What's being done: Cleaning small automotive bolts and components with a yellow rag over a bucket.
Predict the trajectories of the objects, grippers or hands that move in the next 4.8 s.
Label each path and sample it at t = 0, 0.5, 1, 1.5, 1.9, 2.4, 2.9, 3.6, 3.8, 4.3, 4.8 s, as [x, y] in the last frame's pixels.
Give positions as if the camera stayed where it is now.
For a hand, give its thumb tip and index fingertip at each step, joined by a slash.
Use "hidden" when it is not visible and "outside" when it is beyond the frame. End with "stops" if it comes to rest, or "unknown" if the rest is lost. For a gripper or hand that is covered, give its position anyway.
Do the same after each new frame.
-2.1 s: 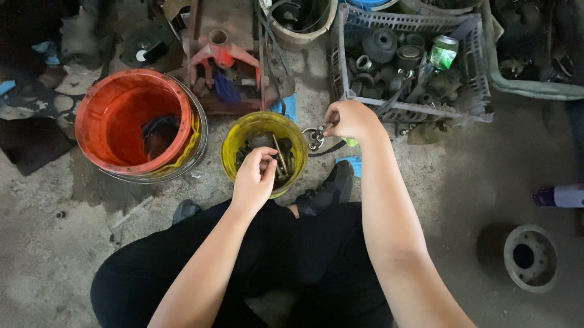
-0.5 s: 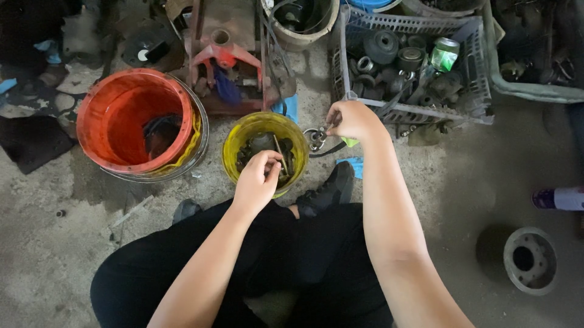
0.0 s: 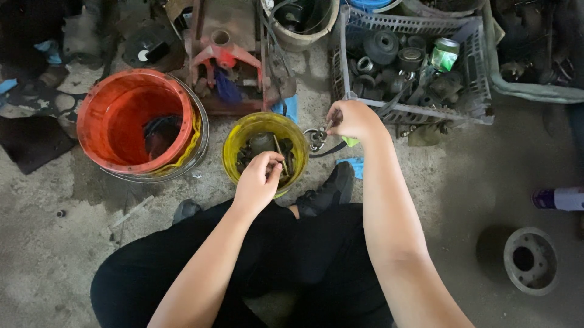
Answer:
yellow-green rag: [351, 141] [356, 138] [347, 140] [341, 141] [341, 142] [341, 145] [337, 140] [255, 152] [250, 152] [268, 147] [276, 159]
left hand: [281, 166]/[280, 159] [281, 167]/[280, 160] [280, 168]/[281, 161] [280, 168]/[281, 160] [281, 169]/[281, 161] [281, 169]/[281, 162] [276, 163]/[275, 154] [242, 144]/[247, 143] [226, 141]/[235, 137] [252, 147]/[243, 138] [237, 144]/[230, 134]
right hand: [328, 134]/[330, 120] [339, 126]/[339, 118] [336, 129]/[333, 123] [329, 133]/[328, 126] [330, 137]/[327, 129] [328, 143]/[326, 132] [318, 125]/[319, 118] [256, 155]/[259, 136] [260, 153]/[266, 147] [265, 146]/[274, 139] [270, 155]/[273, 139]

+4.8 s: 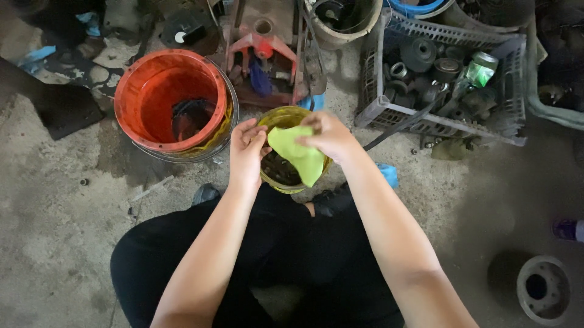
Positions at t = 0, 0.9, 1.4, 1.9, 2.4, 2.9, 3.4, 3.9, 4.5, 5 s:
yellow-green rag: [298, 152] [293, 144] [293, 139] [298, 119] [293, 122] [293, 123] [285, 119] [274, 125] [289, 148] [286, 157]
long brass-coloured bolt: hidden hidden hidden [277, 128] [274, 130] [260, 131] [237, 111] [219, 119] [261, 131] [263, 139]
left hand: [262, 132]/[255, 121] [260, 134]/[260, 129] [264, 135]/[265, 130] [262, 128]/[267, 122] [256, 125]/[257, 130] [258, 130]/[252, 128] [268, 127]/[267, 106] [246, 114]/[257, 110] [275, 135]/[283, 123] [270, 132]/[281, 121]
right hand: [293, 147]/[297, 131] [303, 143]/[304, 145] [296, 147]/[302, 143] [301, 120]/[302, 122] [290, 134]/[287, 120] [291, 126]/[290, 122] [290, 125]/[280, 123] [284, 148]/[279, 124] [283, 157]/[281, 135] [281, 161]/[274, 161]

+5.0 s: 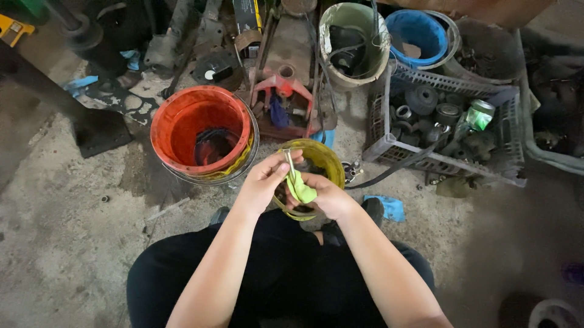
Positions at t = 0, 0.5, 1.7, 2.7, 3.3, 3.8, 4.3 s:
yellow-green rag: [300, 188] [293, 183] [302, 174] [296, 177] stops
long brass-coloured bolt: [292, 168] [287, 164] [300, 153] [292, 160] [290, 162] stops
right hand: [296, 191]/[289, 191] [290, 185]/[283, 177] [298, 177]/[296, 178] [296, 182]/[292, 184] [299, 187]/[295, 191] [292, 179]/[288, 182] [289, 180]/[290, 189]

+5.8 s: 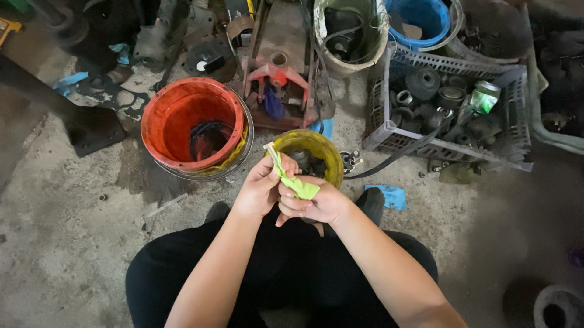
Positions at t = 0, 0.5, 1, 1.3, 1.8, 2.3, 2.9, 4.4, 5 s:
yellow-green rag: [297, 183] [288, 172] [298, 185] [294, 172] [294, 164] [297, 177] [296, 170] [294, 178] [297, 172]
long brass-coloured bolt: [276, 159] [277, 154] [276, 161] [283, 150] [283, 149] [280, 154] [276, 152] stops
left hand: [280, 168]/[285, 167] [279, 158]/[287, 155] [280, 169]/[286, 173] [285, 157]/[294, 152] [282, 156]/[281, 149] [284, 161]/[288, 161] [283, 160]/[290, 158] [273, 157]/[281, 159] [277, 158]/[282, 154]
right hand: [295, 181]/[295, 194] [296, 184]/[294, 170] [297, 186]/[298, 199] [294, 175]/[289, 166] [301, 178]/[295, 164] [294, 173]/[293, 183] [298, 183]/[296, 170] [291, 184]/[287, 182] [301, 189]/[295, 181]

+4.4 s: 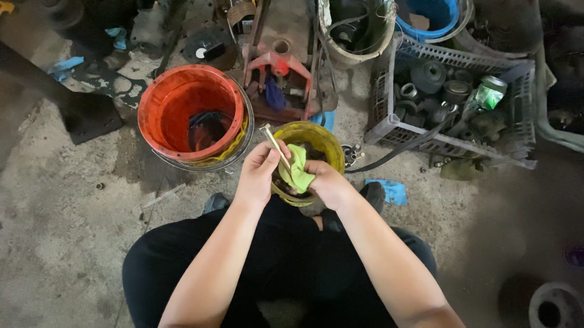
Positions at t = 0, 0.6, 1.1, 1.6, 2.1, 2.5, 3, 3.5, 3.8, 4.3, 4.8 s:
yellow-green rag: [297, 170] [300, 164] [293, 176] [292, 194] [315, 145] [320, 144] [327, 151] [330, 148] [330, 152] [329, 146] [331, 157]
long brass-coloured bolt: [276, 148] [278, 147] [280, 148] [280, 164] [293, 146] [307, 153] [317, 160] [317, 156] [319, 162] [317, 152] [320, 169]
left hand: [276, 149]/[284, 151] [280, 150]/[285, 146] [279, 149]/[285, 148] [274, 165]/[284, 173] [291, 155]/[290, 152] [307, 162]/[301, 152] [305, 165]/[305, 182] [312, 169]/[306, 166] [305, 167]/[304, 185] [313, 166]/[308, 171] [306, 173]/[307, 190]
right hand: [294, 177]/[290, 174] [304, 182]/[298, 174] [288, 175]/[285, 179] [287, 199]/[289, 207] [307, 155]/[305, 142] [312, 151]/[307, 144] [323, 150]/[321, 153] [329, 142]/[325, 140] [328, 150]/[322, 148] [324, 141]/[320, 139] [328, 159]/[321, 156]

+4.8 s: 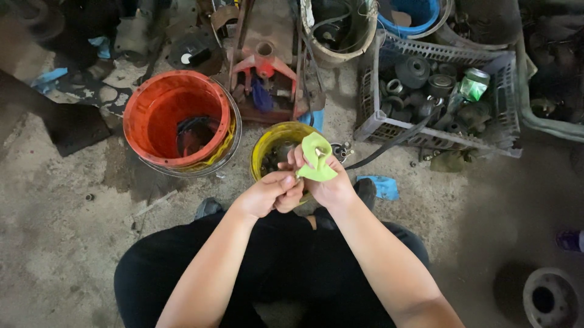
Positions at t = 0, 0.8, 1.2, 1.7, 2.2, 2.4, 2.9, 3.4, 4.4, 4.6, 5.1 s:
yellow-green rag: [316, 158] [314, 164] [332, 142] [344, 142] [340, 140] [340, 138] [338, 157] [308, 176] [355, 140] [346, 140] [337, 140]
long brass-coloured bolt: [307, 169] [306, 176] [312, 157] [316, 163] [312, 163] [314, 165] [305, 184] [298, 181] [342, 142] [336, 145] [331, 150]
left hand: [294, 174]/[296, 191] [286, 177]/[285, 200] [234, 148]/[313, 148] [282, 162]/[309, 150] [309, 178]/[308, 163] [310, 179]/[312, 173] [305, 186]/[301, 178] [303, 189]/[299, 177] [293, 169]/[298, 168] [294, 171]/[300, 170] [295, 173]/[300, 173]
right hand: [313, 160]/[306, 157] [314, 168]/[305, 166] [327, 142]/[322, 142] [327, 148]/[330, 136] [323, 143]/[327, 134] [322, 143]/[325, 135] [334, 155]/[330, 151] [295, 197]/[298, 171] [349, 141]/[359, 128] [342, 141]/[352, 128] [335, 148]/[340, 134]

